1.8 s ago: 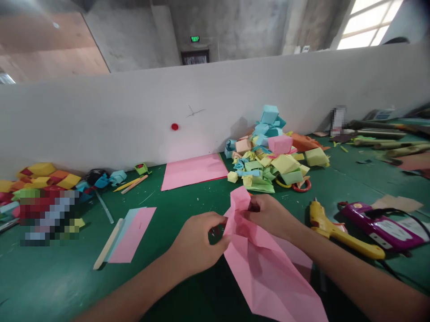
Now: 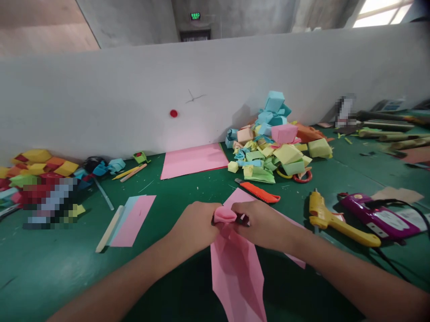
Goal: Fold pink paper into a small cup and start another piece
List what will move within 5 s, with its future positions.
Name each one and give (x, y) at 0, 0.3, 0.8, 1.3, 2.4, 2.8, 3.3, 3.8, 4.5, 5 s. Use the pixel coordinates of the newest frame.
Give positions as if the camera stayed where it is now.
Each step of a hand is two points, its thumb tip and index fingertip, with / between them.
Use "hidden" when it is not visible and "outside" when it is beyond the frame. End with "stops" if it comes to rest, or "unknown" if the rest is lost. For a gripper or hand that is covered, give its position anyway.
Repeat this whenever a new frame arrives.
folded pink paper: (236, 268) (235, 267) (235, 259) (233, 261) (241, 264) (236, 265) (216, 256) (232, 266) (238, 261) (242, 264)
left hand: (218, 223)/(222, 229) (220, 221)/(215, 232) (222, 214)/(214, 218) (221, 215)/(212, 219) (233, 253)/(237, 236) (227, 256)/(232, 235) (221, 215)/(217, 206) (220, 218)/(214, 223) (223, 217)/(215, 221) (226, 220)/(223, 220)
right hand: (239, 225)/(236, 226) (238, 221)/(239, 223) (237, 213)/(240, 217) (236, 214)/(241, 218) (240, 215)/(246, 217) (239, 214)/(245, 216) (239, 215)/(243, 218) (237, 217)/(244, 221) (238, 214)/(238, 214) (246, 216)/(240, 218)

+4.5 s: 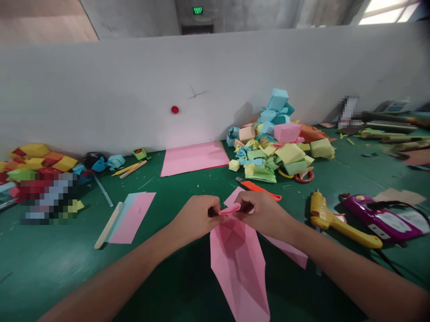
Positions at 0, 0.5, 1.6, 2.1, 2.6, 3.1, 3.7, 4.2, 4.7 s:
folded pink paper: (238, 260) (242, 263) (241, 276) (241, 276) (241, 276) (232, 270) (243, 242) (241, 243) (246, 237)
left hand: (224, 216)/(215, 219) (226, 219)/(224, 219) (220, 227)/(220, 234) (222, 226)/(217, 237) (219, 223)/(215, 236) (212, 221)/(207, 234) (208, 216)/(202, 230) (218, 212)/(221, 211) (216, 236)/(226, 212)
right hand: (239, 213)/(239, 213) (247, 215)/(241, 217) (241, 225)/(238, 227) (238, 224)/(238, 227) (235, 221)/(234, 224) (235, 219)/(236, 224) (239, 211)/(229, 204) (239, 213)/(223, 208) (240, 207)/(227, 204)

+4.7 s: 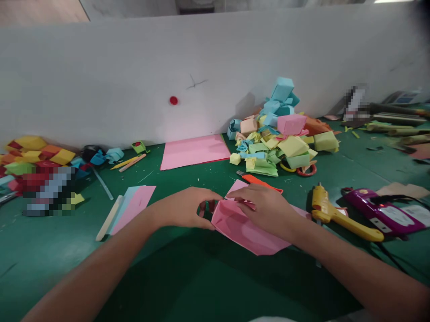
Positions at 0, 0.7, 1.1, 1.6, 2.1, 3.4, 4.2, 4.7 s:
folded pink paper: (247, 230) (245, 227) (241, 229) (240, 222) (214, 224) (210, 222) (222, 196) (245, 221)
left hand: (216, 229)/(227, 206) (218, 234)/(220, 208) (207, 209)/(219, 212) (208, 229)/(209, 235) (202, 236)/(210, 232) (215, 268)/(218, 240) (213, 248)/(216, 226) (204, 239)/(209, 246)
right hand: (240, 200)/(227, 198) (233, 221)/(224, 214) (245, 224)/(236, 227) (252, 194)/(234, 200) (264, 190)/(249, 190) (227, 256)/(213, 201) (223, 235)/(217, 199) (238, 247)/(211, 216)

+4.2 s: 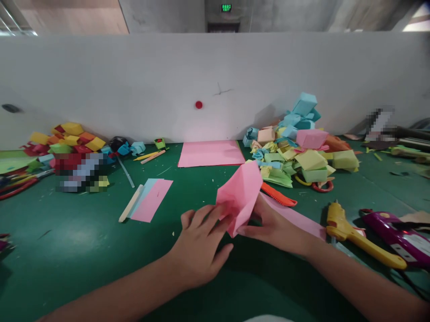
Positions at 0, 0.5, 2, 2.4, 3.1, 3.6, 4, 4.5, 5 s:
folded pink paper: (240, 195) (264, 220) (234, 220) (230, 211) (236, 223) (245, 226) (241, 221) (247, 228) (238, 221)
left hand: (228, 242)/(232, 223) (222, 231)/(226, 238) (214, 197)/(206, 186) (216, 186)/(211, 186) (224, 194)/(228, 193) (234, 208)/(237, 204) (226, 204)/(224, 204) (232, 215)/(223, 218) (223, 206)/(214, 206)
right hand: (239, 231)/(235, 197) (258, 240)/(230, 211) (247, 208)/(242, 207) (247, 210)/(244, 213) (248, 212)/(240, 212) (250, 210)/(241, 212) (251, 206)/(244, 209) stops

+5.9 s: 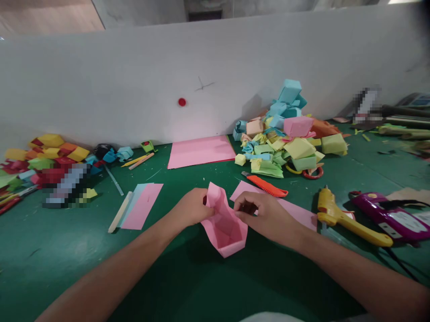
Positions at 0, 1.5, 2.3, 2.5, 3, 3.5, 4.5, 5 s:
folded pink paper: (224, 224) (239, 231) (239, 234) (239, 234) (239, 225) (240, 229) (238, 242) (236, 247)
left hand: (212, 212)/(212, 211) (225, 212)/(226, 214) (221, 218)/(213, 226) (225, 218)/(209, 224) (225, 214)/(218, 211) (228, 208)/(233, 207) (226, 220)/(224, 225) (231, 220)/(224, 211)
right hand: (239, 213)/(236, 215) (238, 212)/(238, 201) (249, 217)/(257, 221) (242, 216)/(252, 223) (240, 210)/(252, 217) (240, 209)/(237, 207) (237, 220)/(235, 219) (240, 225)/(230, 227)

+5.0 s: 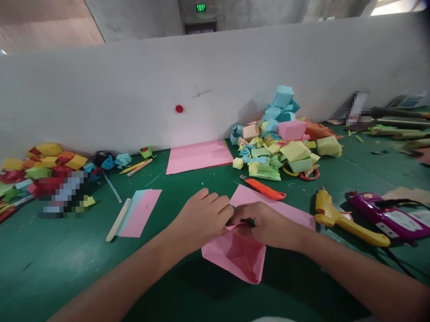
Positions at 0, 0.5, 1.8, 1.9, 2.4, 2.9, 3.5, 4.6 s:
folded pink paper: (236, 252) (232, 230) (240, 228) (238, 227) (230, 224) (241, 232) (236, 233) (236, 233)
left hand: (231, 225)/(223, 216) (210, 206)/(190, 214) (230, 222)/(217, 221) (225, 220)/(209, 219) (219, 217)/(213, 217) (232, 216)/(225, 225) (228, 218)/(228, 215) (221, 218)/(210, 222)
right hand: (239, 230)/(229, 232) (238, 211)/(240, 213) (234, 215)/(240, 217) (235, 216)/(241, 218) (233, 218)/(239, 220) (236, 216)/(238, 201) (239, 220)/(237, 219) (241, 223)/(237, 221)

